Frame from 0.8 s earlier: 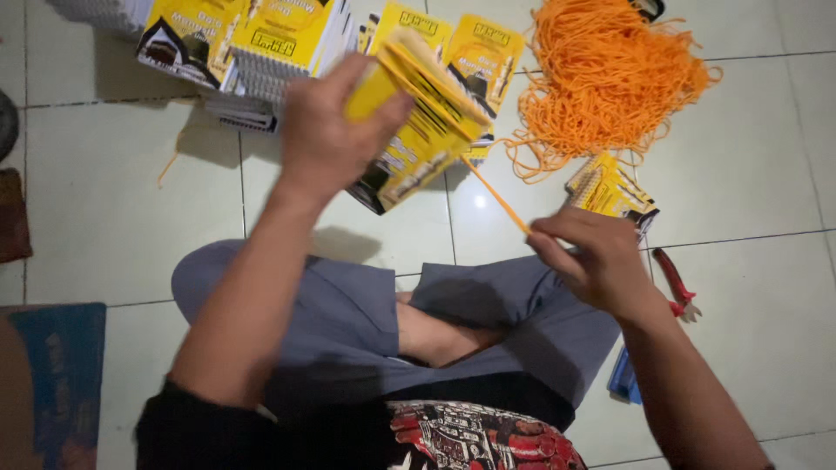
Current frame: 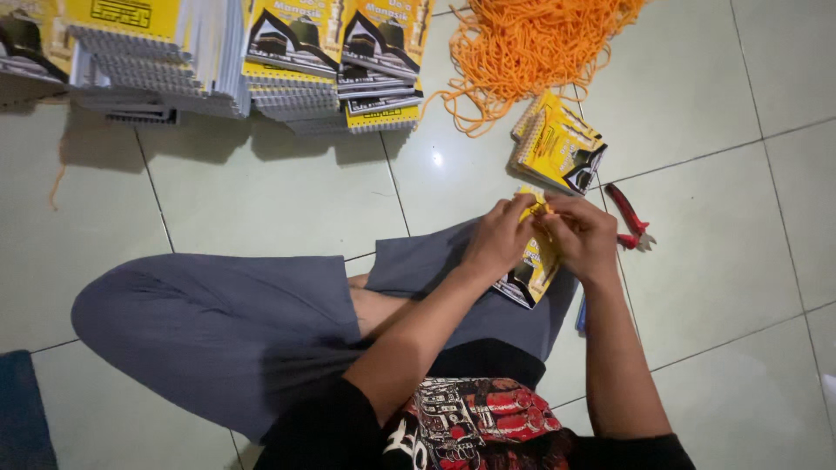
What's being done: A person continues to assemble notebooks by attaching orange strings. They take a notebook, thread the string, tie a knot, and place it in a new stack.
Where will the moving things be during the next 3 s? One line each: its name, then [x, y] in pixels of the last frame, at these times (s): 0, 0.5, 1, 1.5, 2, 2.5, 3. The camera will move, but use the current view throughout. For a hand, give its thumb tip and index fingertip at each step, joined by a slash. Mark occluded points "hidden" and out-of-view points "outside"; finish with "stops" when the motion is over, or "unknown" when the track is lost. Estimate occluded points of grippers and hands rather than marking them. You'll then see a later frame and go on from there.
yellow spiral notebook: [532, 258] [520, 261] [517, 259] [519, 255] [521, 252] [519, 212] [576, 151]
orange string: [539, 209] [525, 207] [523, 216] [526, 203] [524, 206] [524, 181] hidden
left hand: [532, 222]/[537, 202] [517, 219]/[520, 216] [514, 217]/[517, 215] [510, 212]/[520, 206] [514, 210]/[519, 199] [495, 186]/[479, 168] [476, 188]/[466, 185]
right hand: [541, 221]/[546, 217] [530, 222]/[528, 217] [534, 241]/[526, 226] [531, 216]/[529, 212] [534, 213]/[535, 213] [550, 209]/[572, 190] [597, 160]/[592, 152]

